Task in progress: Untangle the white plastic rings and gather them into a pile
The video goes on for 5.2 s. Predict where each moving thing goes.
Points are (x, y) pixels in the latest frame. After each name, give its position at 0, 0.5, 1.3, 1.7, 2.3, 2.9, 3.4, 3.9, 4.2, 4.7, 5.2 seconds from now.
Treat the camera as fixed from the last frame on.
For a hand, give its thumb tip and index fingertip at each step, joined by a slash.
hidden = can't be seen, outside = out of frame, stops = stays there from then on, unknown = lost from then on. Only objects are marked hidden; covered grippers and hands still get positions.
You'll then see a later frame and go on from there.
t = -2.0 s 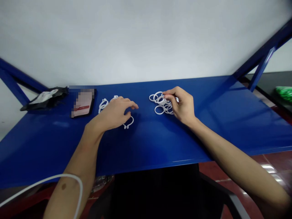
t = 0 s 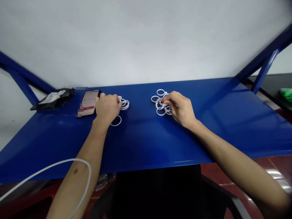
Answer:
white plastic ring: hidden (138, 95) (151, 109) (161, 100) hidden hidden hidden hidden hidden hidden hidden
white plastic ring: hidden hidden hidden (126, 104) (125, 103) (134, 103) (151, 117) (153, 109) (152, 110) (165, 98) hidden
white plastic ring: hidden hidden hidden (127, 108) (127, 108) (127, 108) hidden hidden hidden (133, 110) (148, 109)
left hand: (123, 101)/(120, 103) (139, 100)/(139, 101) (145, 102)/(148, 101) (120, 100)/(119, 102) (124, 104)/(125, 102) (136, 103)/(135, 103) (151, 110)/(149, 114) (153, 114)/(153, 104) (154, 115)/(154, 105) (130, 105)/(129, 106) (146, 106)/(144, 108)
right hand: (164, 99)/(162, 104) (167, 98)/(167, 95) (157, 109)/(153, 108) (167, 97)/(164, 100) (166, 97)/(166, 95) (157, 107)/(155, 105) (150, 111)/(152, 114) (159, 107)/(153, 108) (157, 109)/(153, 108) (168, 96)/(166, 96) (161, 102)/(160, 101)

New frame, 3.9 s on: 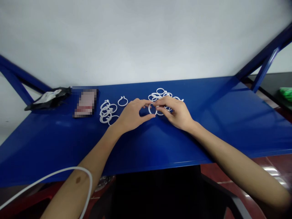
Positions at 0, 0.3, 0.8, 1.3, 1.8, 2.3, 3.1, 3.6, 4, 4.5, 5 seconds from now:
white plastic ring: (152, 109) (152, 109) (165, 97) hidden hidden hidden hidden hidden hidden hidden hidden
white plastic ring: hidden hidden (132, 109) (148, 109) (152, 110) (162, 101) hidden hidden hidden hidden hidden
white plastic ring: (123, 102) (123, 102) (123, 102) (123, 102) (123, 102) (123, 102) (149, 106) (154, 103) (163, 96) hidden hidden
white plastic ring: hidden hidden hidden hidden hidden hidden hidden hidden (112, 108) (116, 110) (145, 112)
left hand: (153, 114)/(153, 103) (153, 115)/(153, 105) (129, 105)/(128, 105) (146, 106)/(144, 108) (158, 113)/(150, 112) (124, 96)/(122, 96) (152, 106)/(150, 107) (151, 105)/(147, 104) (111, 104)/(114, 103) (118, 106)/(116, 109) (149, 106)/(149, 108)
right hand: (159, 107)/(153, 107) (157, 109)/(153, 108) (169, 96)/(166, 95) (161, 101)/(160, 100) (154, 109)/(153, 107) (167, 96)/(165, 99) (159, 102)/(159, 100) (160, 103)/(158, 105) (166, 96)/(166, 96) (166, 96)/(166, 94) (155, 112)/(148, 109)

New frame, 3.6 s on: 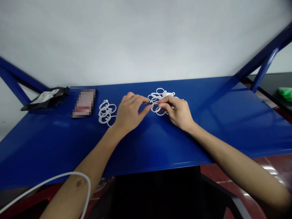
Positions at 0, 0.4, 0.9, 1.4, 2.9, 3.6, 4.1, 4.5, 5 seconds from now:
white plastic ring: (155, 103) (163, 96) hidden hidden hidden hidden hidden hidden hidden
white plastic ring: hidden (111, 108) (116, 111) (145, 113) (163, 99) hidden hidden hidden hidden
white plastic ring: hidden hidden hidden hidden hidden (157, 109) (161, 110) (163, 99) hidden
white plastic ring: hidden hidden hidden hidden hidden (103, 117) (103, 117) (105, 114) (108, 111)
left hand: (151, 105)/(147, 104) (110, 104)/(114, 103) (117, 106)/(116, 109) (149, 107)/(149, 108) unknown
right hand: (160, 103)/(158, 105) (166, 96)/(166, 96) (166, 96)/(166, 94) (156, 112)/(148, 109) (165, 97)/(165, 97) (155, 110)/(153, 105) (160, 104)/(159, 106) (166, 96)/(165, 98) (166, 97)/(164, 93)

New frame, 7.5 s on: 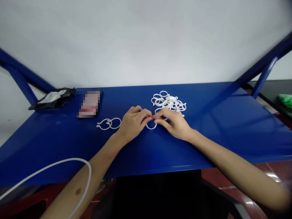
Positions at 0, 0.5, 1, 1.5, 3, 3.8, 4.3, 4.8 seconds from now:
white plastic ring: (151, 123) (172, 100) hidden hidden hidden hidden hidden hidden
white plastic ring: (115, 123) (116, 123) (147, 106) (157, 110) hidden hidden hidden hidden
white plastic ring: (105, 124) (105, 124) (105, 124) (105, 124) hidden (154, 113) (162, 107) hidden
left hand: (152, 117)/(150, 117) (120, 116)/(121, 116) (143, 104)/(139, 108) (150, 107)/(149, 113) (119, 118)/(120, 115) (152, 110)/(150, 109) (141, 106)/(142, 105) (142, 109)/(141, 105)
right hand: (155, 120)/(154, 120) (173, 97)/(171, 99) (161, 111)/(159, 106) (158, 114)/(157, 113) (171, 97)/(172, 98) (159, 113)/(156, 108) (165, 104)/(163, 104) (177, 91)/(175, 90)

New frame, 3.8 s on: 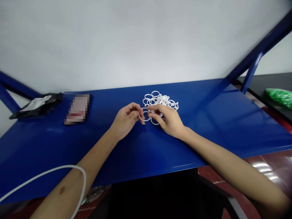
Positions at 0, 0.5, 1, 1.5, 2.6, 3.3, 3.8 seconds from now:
white plastic ring: (145, 114) (152, 109) hidden hidden hidden hidden hidden
pile of white plastic rings: (160, 105) (160, 105) (160, 105) (155, 108) (155, 106) (158, 106) (158, 106)
left hand: (142, 112)/(141, 111) (133, 108)/(134, 107) (134, 111)/(133, 106) (134, 111)/(134, 107) (134, 111)/(134, 107) (128, 107)/(125, 104) (125, 107)/(122, 103)
right hand: (149, 114)/(146, 110) (155, 105)/(153, 105) (168, 91)/(167, 90) (151, 109)/(153, 94) (149, 113)/(153, 95) (179, 88)/(179, 95) (180, 92)/(181, 95)

